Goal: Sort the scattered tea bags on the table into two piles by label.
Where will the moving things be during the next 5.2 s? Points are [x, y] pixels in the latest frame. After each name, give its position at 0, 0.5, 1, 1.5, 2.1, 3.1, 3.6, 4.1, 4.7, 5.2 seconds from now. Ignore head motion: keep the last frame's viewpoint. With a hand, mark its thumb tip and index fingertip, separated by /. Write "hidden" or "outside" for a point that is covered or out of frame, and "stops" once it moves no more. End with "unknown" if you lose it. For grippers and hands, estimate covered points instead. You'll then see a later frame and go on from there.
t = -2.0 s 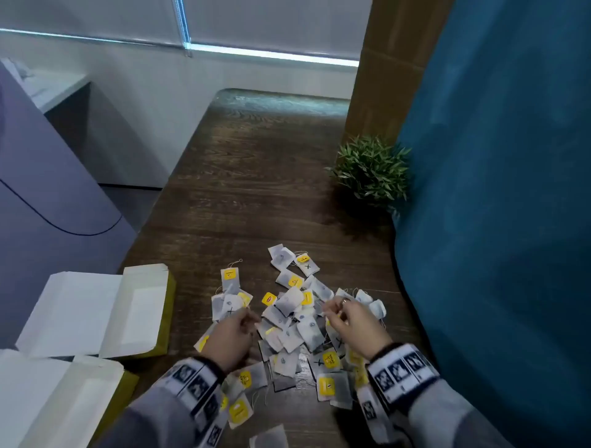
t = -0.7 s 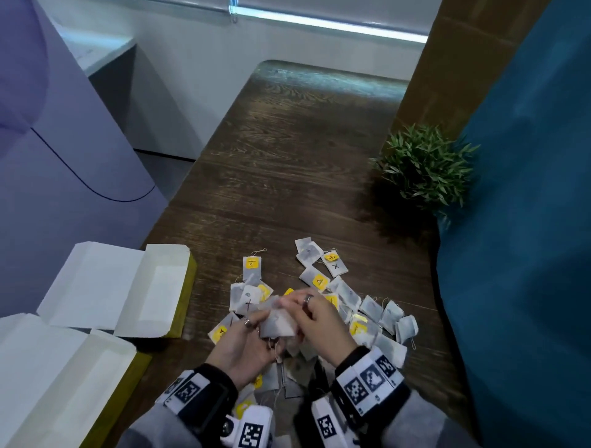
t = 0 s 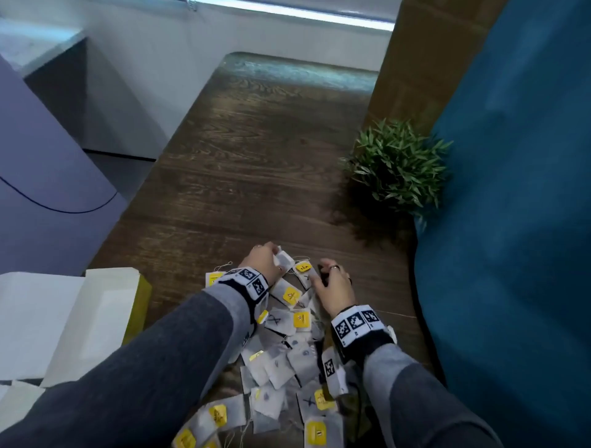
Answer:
X-marked tea bag with yellow tag: [305, 270] [326, 265] [334, 324] [325, 347] [327, 377] [329, 350] [304, 350] hidden hidden hidden
small bunch of white tea bags: [283, 260] [273, 254] [212, 309] [212, 346] [224, 360] [173, 401] [171, 393] [164, 394] [274, 349] [259, 344]
bunch of X-marked tea bags: hidden hidden hidden hidden hidden hidden hidden [282, 387] [323, 388] [370, 388]
left hand: [281, 264]/[276, 250] [273, 256]/[266, 259] [227, 264]/[251, 281] [228, 292]/[258, 304] [245, 326]/[260, 338] [221, 339]/[210, 356] [206, 336]/[214, 353] [196, 332]/[201, 349] [278, 352]/[266, 332] [268, 344]/[270, 343]
right hand: [312, 273]/[320, 263] [328, 266]/[327, 266] [372, 288]/[337, 303] [332, 339]/[335, 313] [347, 339]/[321, 345] [312, 347]/[319, 345] [285, 359]/[290, 351] [264, 402]/[288, 365] [307, 394]/[318, 388] [354, 387]/[355, 358]

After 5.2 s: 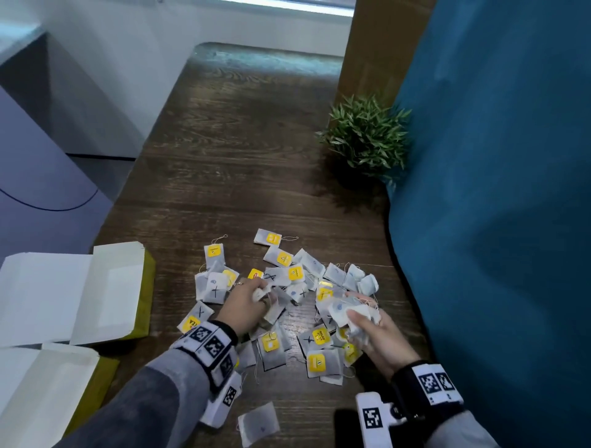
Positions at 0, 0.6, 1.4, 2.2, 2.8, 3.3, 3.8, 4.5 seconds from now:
tea bag with yellow tag: [214, 254] [214, 254] [214, 254] [214, 254] [214, 254] [217, 258] [226, 231] [198, 242]
tea bag with yellow tag: [268, 238] [268, 238] [268, 238] [268, 238] [268, 238] [265, 238] [285, 221] [312, 231]
small bunch of white tea bags: [261, 295] [209, 253] [204, 183] [210, 201] [208, 199] [189, 206] stops
bunch of X-marked tea bags: [358, 316] [356, 245] [356, 227] stops
left hand: [268, 297]/[271, 295] [218, 220]/[223, 227] [219, 152]/[216, 165] [230, 197]/[223, 187] [214, 197]/[201, 181] [223, 244]/[219, 233] [224, 223]/[231, 216] [217, 224]/[233, 208]
right hand: [345, 313]/[344, 300] [354, 233]/[353, 230] [237, 217]/[244, 191] [226, 198]/[237, 189] [312, 257]/[313, 253] [262, 243]/[265, 228] [278, 221]/[281, 211] [316, 200]/[295, 208]

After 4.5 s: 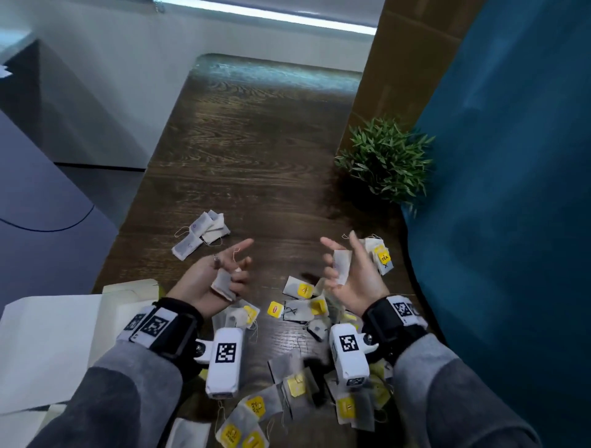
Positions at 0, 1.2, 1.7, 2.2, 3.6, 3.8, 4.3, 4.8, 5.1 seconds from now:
tea bag with yellow tag: [223, 284] [267, 329] [243, 362] [222, 406] hidden hidden hidden hidden hidden
tea bag with yellow tag: [342, 266] [297, 297] [248, 334] [222, 369] hidden hidden hidden hidden hidden
plain white tea bag: [188, 434] [188, 434] [188, 434] [188, 434] outside [274, 419] [226, 404] hidden hidden
tea bag with yellow tag: [297, 388] [297, 388] [297, 388] [297, 388] [297, 388] [298, 389] [300, 390] [338, 386] [356, 390]
left hand: [246, 265]/[256, 241] [300, 288]/[306, 294] [251, 296]/[276, 308] [243, 374]/[238, 337] [230, 368]/[232, 368] [232, 364]/[246, 377] [238, 396]/[243, 377] [239, 399]/[255, 393] [254, 378]/[263, 384]
right hand: [345, 233]/[321, 240] [292, 314]/[304, 296] [255, 337]/[245, 304] [280, 369]/[273, 345] outside [271, 442]/[275, 418] [287, 402]/[287, 362] [339, 382]/[334, 389] [342, 373]/[369, 379]

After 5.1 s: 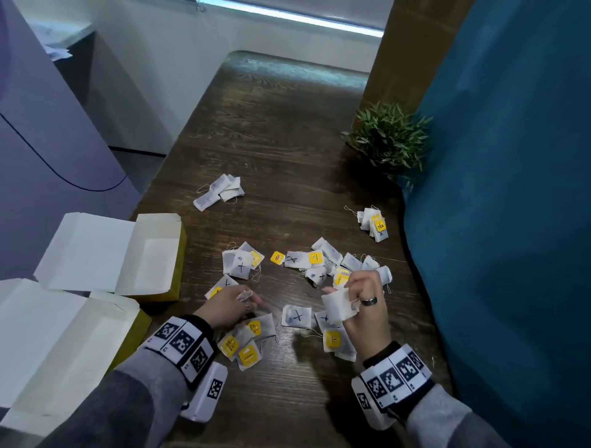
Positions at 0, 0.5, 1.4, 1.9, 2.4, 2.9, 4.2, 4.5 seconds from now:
tea bag with yellow tag: [338, 305] [346, 283] [322, 281] [317, 253] [273, 252] [245, 270] hidden hidden
left hand: [253, 302]/[261, 305] [249, 311]/[251, 305] [248, 239]/[269, 232] [265, 233]/[271, 231] [270, 247]/[289, 246] [257, 263]/[266, 258] [209, 261]/[214, 250] [228, 235]/[240, 234]
right hand: [328, 291]/[349, 292] [327, 280]/[356, 290] [325, 269]/[316, 267] [320, 244]/[311, 240] [274, 248]/[278, 237] [277, 259]/[275, 252] [244, 256]/[251, 255] [297, 227]/[300, 231]

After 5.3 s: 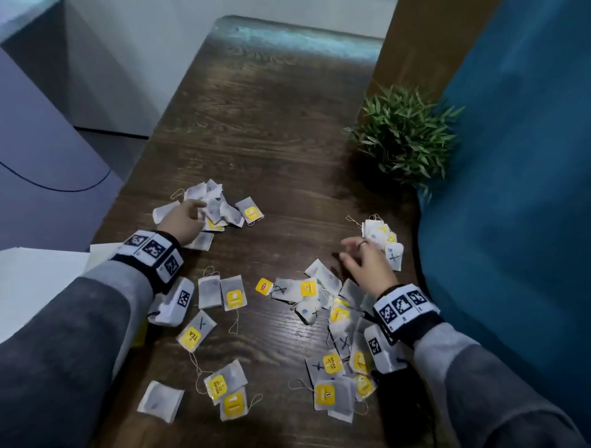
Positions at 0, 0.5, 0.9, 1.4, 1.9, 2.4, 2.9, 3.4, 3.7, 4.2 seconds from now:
X-marked tea bag with yellow tag: [197, 331] [197, 331] [197, 331] [197, 331] [197, 331] [197, 331] [197, 331] [206, 331] [227, 343] hidden
tea bag with yellow tag: [224, 381] [224, 381] [224, 381] [224, 381] [224, 381] [224, 381] [224, 381] [224, 381] [224, 381] [238, 365]
plain white tea bag: [210, 291] [214, 288] [203, 266] [204, 281] [206, 295] [232, 302] [153, 296] [142, 320] [131, 367] hidden
left hand: [201, 221]/[204, 206] [215, 289]/[211, 266] [202, 266]/[210, 250] [277, 279]/[294, 281] [217, 263]/[213, 279] [228, 267]/[244, 280] [154, 283]/[157, 262] [141, 302]/[145, 280] [162, 318]/[141, 342] [174, 394]/[180, 370]
right hand: [342, 253]/[341, 245] [329, 277]/[337, 278] [351, 268]/[349, 259] [286, 285]/[284, 289] [353, 303]/[359, 291] [258, 292]/[270, 284] [205, 310]/[201, 301] [207, 334]/[208, 325] [220, 343]/[224, 343] [240, 375]/[241, 361]

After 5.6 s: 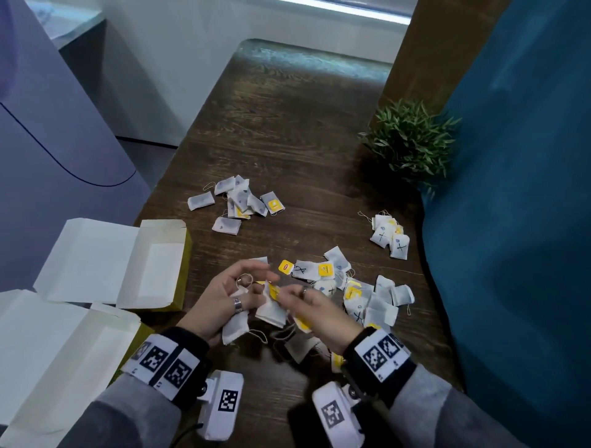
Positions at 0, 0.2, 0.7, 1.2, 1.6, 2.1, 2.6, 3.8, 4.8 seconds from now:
tea bag with yellow tag: [260, 263] [260, 263] [260, 263] [260, 263] [260, 263] [260, 263] [260, 263] [260, 263] [255, 244]
plain white tea bag: [337, 259] [337, 259] [337, 259] [337, 259] [337, 259] [337, 259] [337, 259] [337, 259] [371, 242]
white tea bag with string: [301, 345] [301, 345] [301, 345] [301, 345] [301, 345] [301, 345] [296, 326] [247, 212] [247, 212]
left hand: [275, 308]/[273, 271] [257, 263]/[263, 261] [265, 259]/[283, 268] [254, 247]/[260, 221] [239, 206]/[236, 203] [318, 329]/[302, 304] [290, 326]/[298, 312] [229, 215]/[234, 194] [266, 229]/[272, 223]
right hand: [277, 292]/[272, 298] [279, 291]/[288, 282] [279, 291]/[276, 286] [351, 264]/[347, 237] [364, 247]/[362, 233] [387, 238]/[370, 243] [317, 296]/[327, 287] [364, 226]/[364, 218] [371, 230]/[366, 227]

